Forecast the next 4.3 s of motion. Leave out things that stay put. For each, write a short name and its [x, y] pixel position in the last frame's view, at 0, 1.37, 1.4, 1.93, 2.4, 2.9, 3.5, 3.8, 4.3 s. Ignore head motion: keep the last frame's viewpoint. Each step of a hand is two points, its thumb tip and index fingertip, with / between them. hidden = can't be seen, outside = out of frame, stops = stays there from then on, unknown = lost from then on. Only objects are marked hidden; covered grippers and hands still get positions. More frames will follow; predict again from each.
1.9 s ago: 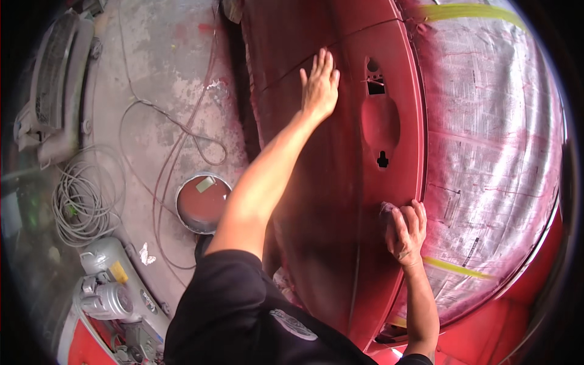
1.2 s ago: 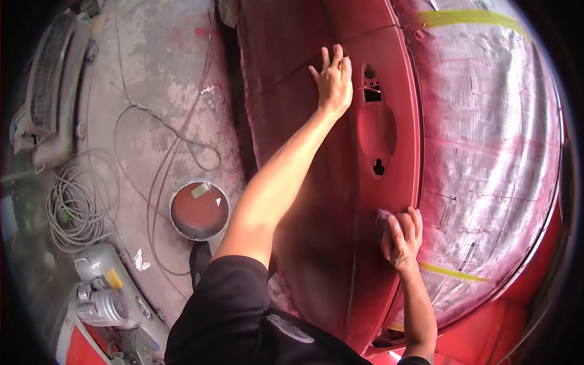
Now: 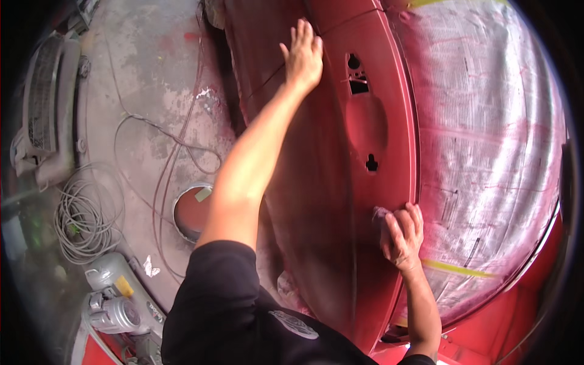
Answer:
crumpled purple-stained rag: [381, 216] [382, 211] [381, 210] [382, 213] [382, 214] [383, 210] [370, 288] stops
left hand: [321, 45]/[309, 27] [343, 142]/[334, 116] [341, 134]/[330, 109] [336, 106]/[323, 82] [349, 130]/[338, 102] [360, 203]/[350, 174] [358, 260]/[353, 240] [360, 211]/[346, 181] [359, 240]/[350, 215]
right hand: [387, 229]/[388, 215] [391, 224]/[390, 209] [390, 223]/[390, 210] [389, 225]/[389, 212] [389, 225]/[388, 212] [390, 224]/[381, 210] [374, 296]/[371, 293] [378, 289]/[375, 288] [377, 290]/[375, 289]

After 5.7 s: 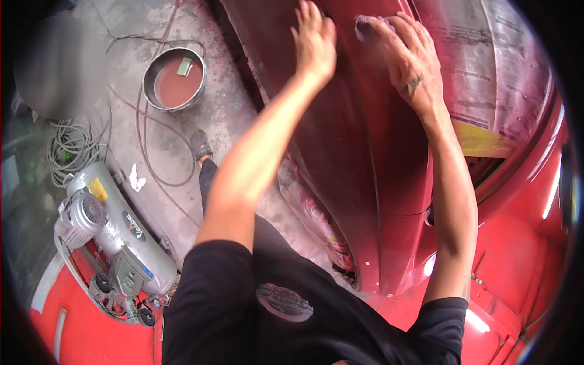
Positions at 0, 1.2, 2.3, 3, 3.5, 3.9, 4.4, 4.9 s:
crumpled purple-stained rag: [368, 28] [374, 36] [393, 176] [397, 180] [394, 180] [396, 177] [393, 175] [398, 180]
left hand: [339, 34]/[318, 11] [370, 110]/[354, 76] [372, 147]/[355, 118] [371, 201]/[360, 180] [338, 176]/[326, 157] [353, 143]/[335, 120] [324, 163]/[316, 152] [315, 164]/[313, 160]
right hand: [384, 41]/[371, 17] [390, 52]/[376, 27] [404, 183]/[401, 176] stops

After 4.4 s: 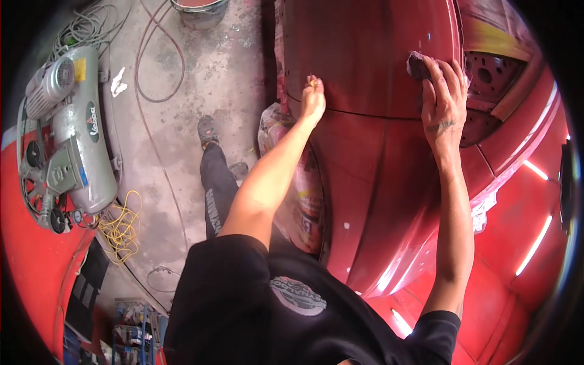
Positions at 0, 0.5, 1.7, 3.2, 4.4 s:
crumpled purple-stained rag: [418, 66] [422, 77] stops
left hand: [328, 88]/[321, 82] [315, 94]/[312, 97] [392, 64]/[387, 38] [324, 67]/[312, 63] [309, 105]/[301, 102]
right hand: [430, 85]/[427, 60] [432, 87]/[429, 64] [429, 93]/[426, 69] [432, 95]/[425, 67] [433, 98]/[429, 73]

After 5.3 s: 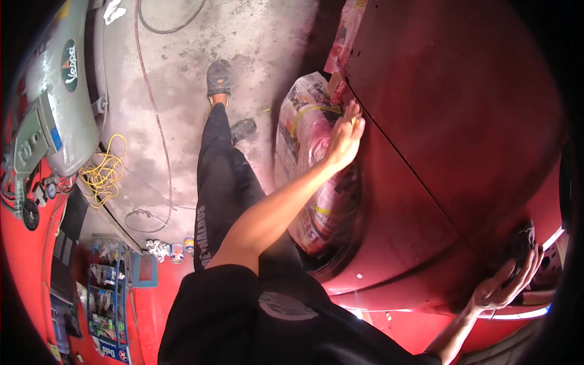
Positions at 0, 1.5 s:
crumpled purple-stained rag: [522, 243] [502, 233]
right hand: [518, 264]/[533, 249] [485, 250]/[505, 239]

